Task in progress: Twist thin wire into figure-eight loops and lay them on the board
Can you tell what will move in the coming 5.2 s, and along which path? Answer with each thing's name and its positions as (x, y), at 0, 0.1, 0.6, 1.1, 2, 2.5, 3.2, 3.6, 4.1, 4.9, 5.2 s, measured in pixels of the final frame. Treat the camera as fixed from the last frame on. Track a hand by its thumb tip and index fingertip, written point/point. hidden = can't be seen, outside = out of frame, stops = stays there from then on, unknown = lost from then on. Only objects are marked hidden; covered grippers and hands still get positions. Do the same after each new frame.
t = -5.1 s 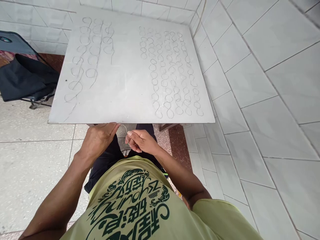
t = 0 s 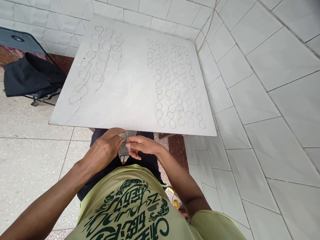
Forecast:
thin wire figure-eight loop: (126, 135) (126, 136) (129, 135) (132, 137) (130, 137) (132, 136) (134, 134) (129, 138) (123, 141) (122, 138) (123, 138)
left hand: (122, 141)/(124, 144) (122, 141)/(124, 144) (122, 143)/(130, 143) (122, 136)/(129, 128) (125, 131)/(129, 126) (121, 145)/(127, 142) (127, 143)/(130, 130) (126, 140)/(128, 138) (122, 140)/(124, 140) stops
right hand: (125, 146)/(132, 149) (125, 146)/(132, 151) (127, 145)/(133, 151) (129, 150)/(134, 156) (129, 148)/(132, 153) (131, 149)/(135, 153) (130, 144)/(132, 150) (124, 146)/(128, 154) (122, 149)/(124, 154) (127, 143)/(127, 149) (126, 144)/(127, 149)

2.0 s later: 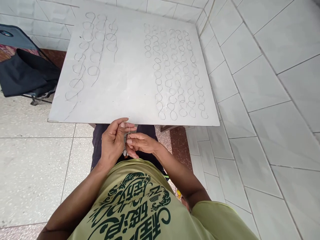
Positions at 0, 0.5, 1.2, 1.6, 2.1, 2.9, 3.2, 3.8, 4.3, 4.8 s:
thin wire figure-eight loop: (130, 131) (131, 130) (133, 127) (129, 131) (123, 135) (122, 132) (123, 132) (123, 133) (123, 131) (144, 105)
left hand: (124, 124)/(128, 120) (120, 140)/(127, 136) (126, 137)/(128, 124) (125, 134)/(128, 132) (122, 134)/(124, 135) (121, 135)/(124, 135) (122, 136)/(125, 135) (125, 140)/(127, 141) (124, 139)/(124, 135) (121, 127)/(121, 123)
right hand: (128, 142)/(132, 146) (131, 142)/(135, 147) (129, 138)/(133, 143) (124, 140)/(129, 148) (122, 143)/(124, 148) (127, 137)/(128, 143) (126, 138)/(127, 143) (125, 140)/(128, 145) (126, 137)/(128, 142) (143, 106)/(145, 112)

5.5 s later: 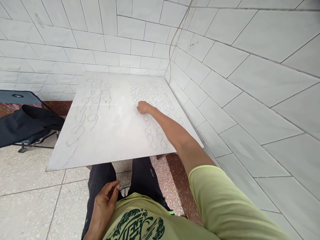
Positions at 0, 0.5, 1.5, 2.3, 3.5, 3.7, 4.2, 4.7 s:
thin curled wire: (106, 99) (106, 99) (112, 128) (119, 144) (134, 192) (129, 185) (128, 187) (128, 190)
left hand: (119, 187)/(121, 183) (118, 188)/(119, 184) (116, 192)/(120, 190) (120, 202)/(122, 197) (135, 194)/(137, 189) (128, 186)/(129, 183) (129, 190)/(129, 191) (128, 187)/(128, 187)
right hand: (138, 111)/(139, 113) (140, 104)/(141, 107) (110, 146)/(111, 133) (131, 161)/(123, 159) (139, 173)/(137, 173) (133, 184)/(134, 184) (131, 184)/(134, 188) (133, 187)/(132, 188)

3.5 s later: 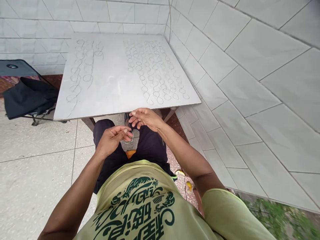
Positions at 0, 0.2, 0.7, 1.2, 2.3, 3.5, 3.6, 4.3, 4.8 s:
thin curled wire: (129, 134) (125, 129) (124, 131) (125, 133) (122, 134) (125, 112) (125, 112) (126, 118) (124, 120)
left hand: (129, 129)/(131, 130) (122, 125)/(124, 126) (124, 129)/(125, 132) (123, 129)/(124, 131) (116, 127)/(120, 130) (121, 111)/(123, 116) (121, 111)/(123, 115) (128, 119)/(131, 125) (125, 125)/(127, 128)
right hand: (130, 113)/(131, 117) (126, 123)/(129, 127) (125, 126)/(130, 131) (127, 129)/(128, 132) (127, 131)/(124, 131) (131, 116)/(129, 117) (131, 117)/(129, 117) (127, 114)/(125, 117) (128, 120)/(129, 120)

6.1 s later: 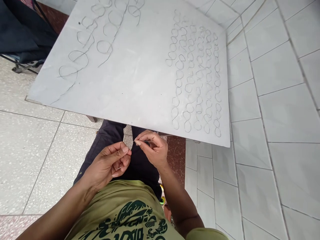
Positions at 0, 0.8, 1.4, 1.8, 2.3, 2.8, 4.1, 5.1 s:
thin curled wire: (132, 145) (133, 142) (125, 144) (125, 145) (125, 147) (126, 148) (126, 142) (125, 142)
left hand: (129, 148)/(129, 154) (132, 149)/(131, 158) (126, 152)/(124, 161) (127, 152)/(123, 161) (128, 154)/(124, 162) (120, 142)/(129, 153) (128, 151)/(123, 158) (119, 149)/(122, 143)
right hand: (137, 142)/(140, 143) (142, 138)/(136, 134) (139, 143)/(128, 137) (134, 145)/(128, 142) (131, 146)/(133, 149) (135, 143)/(133, 144) (135, 139)/(131, 138) (135, 145)/(130, 146)

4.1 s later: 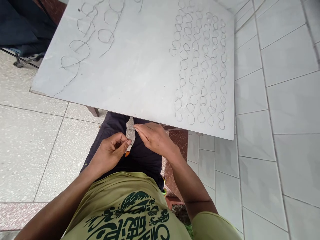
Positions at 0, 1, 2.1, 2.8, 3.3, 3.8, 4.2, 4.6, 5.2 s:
left hand: (131, 142)/(126, 149) (122, 141)/(125, 135) (130, 141)/(131, 146) (127, 141)/(129, 146) (126, 139)/(129, 145) (125, 133)/(128, 138) (121, 131)/(125, 143) (119, 131)/(125, 138) (119, 136)/(125, 143)
right hand: (138, 131)/(133, 129) (138, 135)/(133, 137) (136, 132)/(135, 131) (142, 137)/(131, 131) (137, 142)/(133, 142) (134, 144)/(130, 144) (134, 142)/(129, 142) (128, 142)/(127, 142) (131, 140)/(129, 139)

